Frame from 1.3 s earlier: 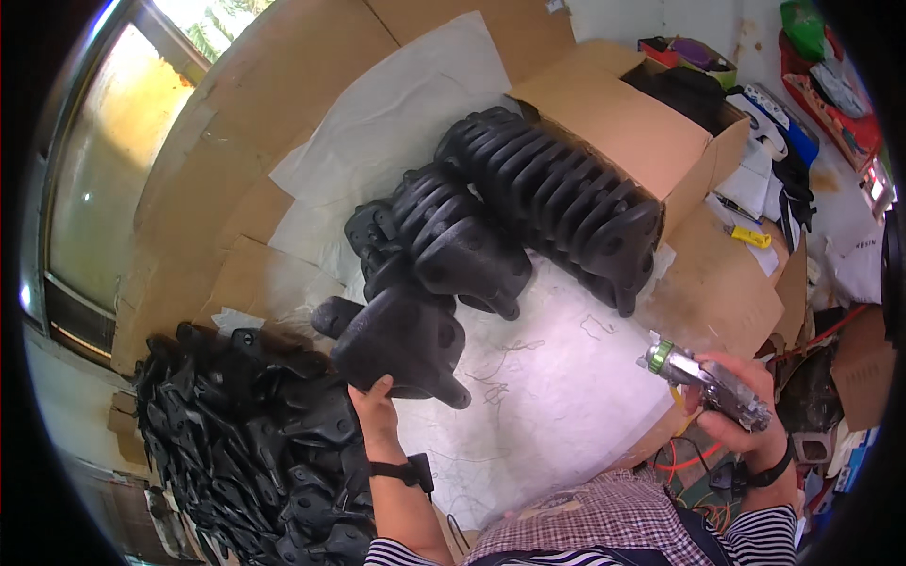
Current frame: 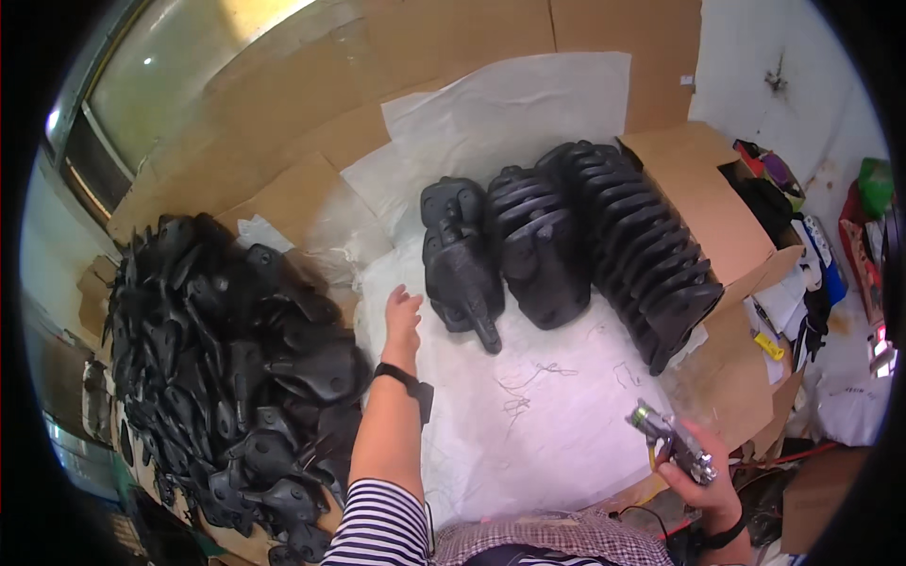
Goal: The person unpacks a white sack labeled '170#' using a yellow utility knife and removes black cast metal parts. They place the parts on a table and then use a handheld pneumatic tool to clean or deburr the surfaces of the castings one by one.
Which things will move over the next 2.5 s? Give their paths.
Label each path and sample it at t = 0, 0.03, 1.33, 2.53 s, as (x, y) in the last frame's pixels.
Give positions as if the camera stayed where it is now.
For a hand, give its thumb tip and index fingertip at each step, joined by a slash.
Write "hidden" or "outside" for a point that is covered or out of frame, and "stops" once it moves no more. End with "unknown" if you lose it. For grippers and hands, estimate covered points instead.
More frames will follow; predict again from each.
silver pneumatic tool with green collar: (671, 441) (674, 446) (723, 418) (631, 429)
black saddle-shaped casting: hidden hidden (471, 297) (459, 321)
left hand: (418, 297)/(399, 286) (430, 292)/(409, 280) (453, 328)/(447, 293) (435, 332)/(427, 315)
right hand: (664, 470)/(674, 422) (665, 472)/(675, 426) (709, 452)/(724, 400) (622, 451)/(628, 417)

